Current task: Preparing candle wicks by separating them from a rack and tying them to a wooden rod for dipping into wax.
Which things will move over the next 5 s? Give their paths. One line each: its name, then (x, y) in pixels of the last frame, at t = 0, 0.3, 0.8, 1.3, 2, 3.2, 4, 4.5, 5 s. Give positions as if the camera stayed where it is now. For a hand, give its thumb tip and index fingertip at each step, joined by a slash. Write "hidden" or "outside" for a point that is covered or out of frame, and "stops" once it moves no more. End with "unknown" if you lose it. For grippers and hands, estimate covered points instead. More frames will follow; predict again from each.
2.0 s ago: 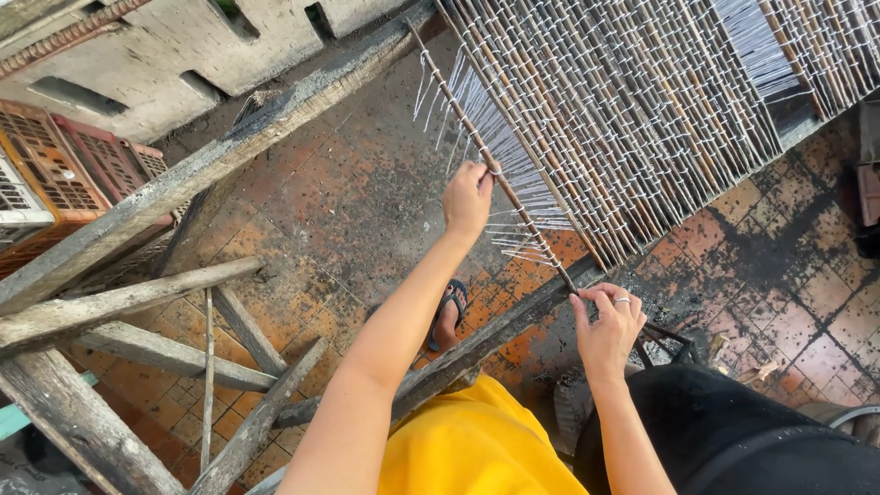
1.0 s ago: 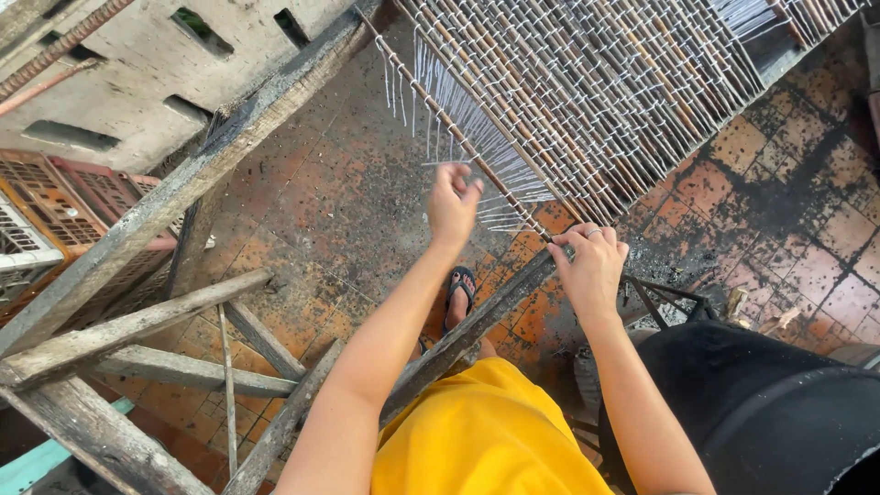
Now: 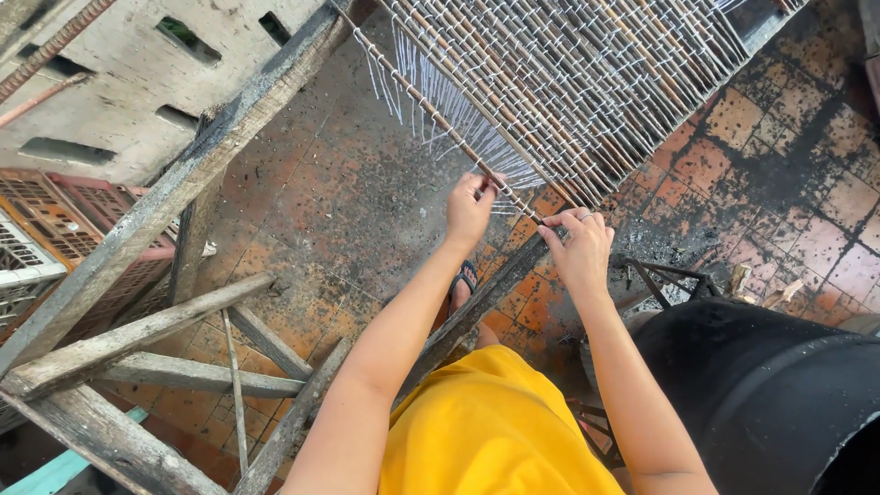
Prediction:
wooden rod with white wicks: (439, 120) (440, 120) (441, 120) (436, 120) (437, 122) (443, 129) (449, 127) (475, 113) (469, 100)
left hand: (499, 189)/(499, 186) (481, 181)/(474, 173) (502, 202)/(509, 181) (507, 210)/(520, 198) (501, 218)/(516, 197) (496, 218)/(498, 204) (438, 151)/(438, 153) (463, 98)/(460, 106) (467, 93)/(462, 100)
right hand: (542, 231)/(547, 229) (541, 232)/(547, 229) (541, 232)/(547, 227) (531, 224)/(535, 215) (537, 228)/(542, 216) (540, 241)/(548, 231) (554, 250)/(567, 242) (583, 230)/(586, 228) (575, 220)/(592, 214)

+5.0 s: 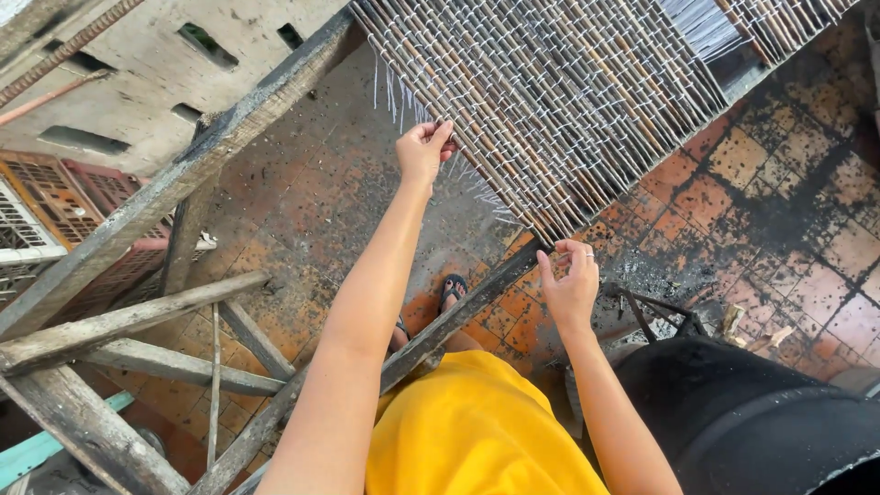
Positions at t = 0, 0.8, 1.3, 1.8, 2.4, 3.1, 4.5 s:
wooden rod with white wicks: (447, 131) (447, 137) (435, 156) (435, 156) (435, 156) hidden hidden
bare wooden rod: (58, 440) (58, 440) (58, 440) (94, 457) (255, 290) (807, 227) outside
left hand: (448, 123)/(444, 129) (443, 127)/(440, 134) (344, 333)/(339, 333) (102, 491)/(69, 493) (293, 376)/(308, 367) (784, 339)/(793, 325) outside
right hand: (541, 254)/(558, 249) (543, 257)/(560, 254) (390, 365)/(409, 386) outside (326, 448)/(321, 468) (713, 381)/(694, 383) outside

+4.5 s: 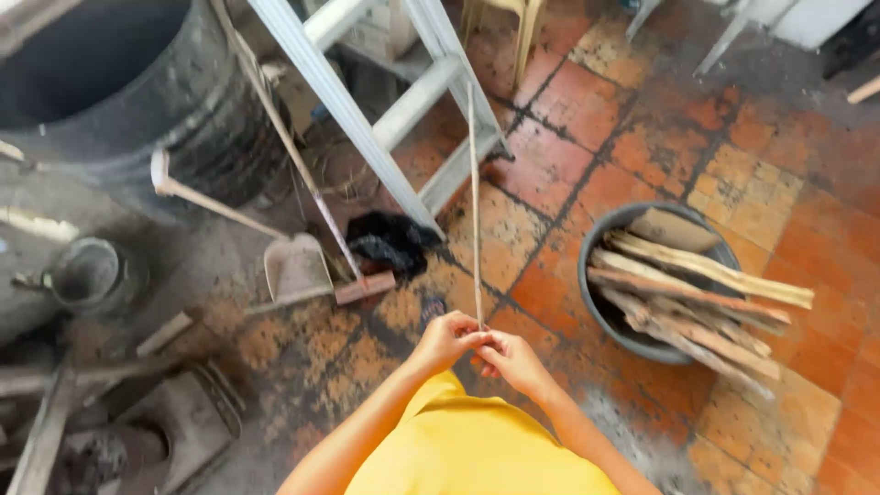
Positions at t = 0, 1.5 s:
left hand: (486, 334)/(479, 330) outside
right hand: (481, 341)/(471, 337) outside

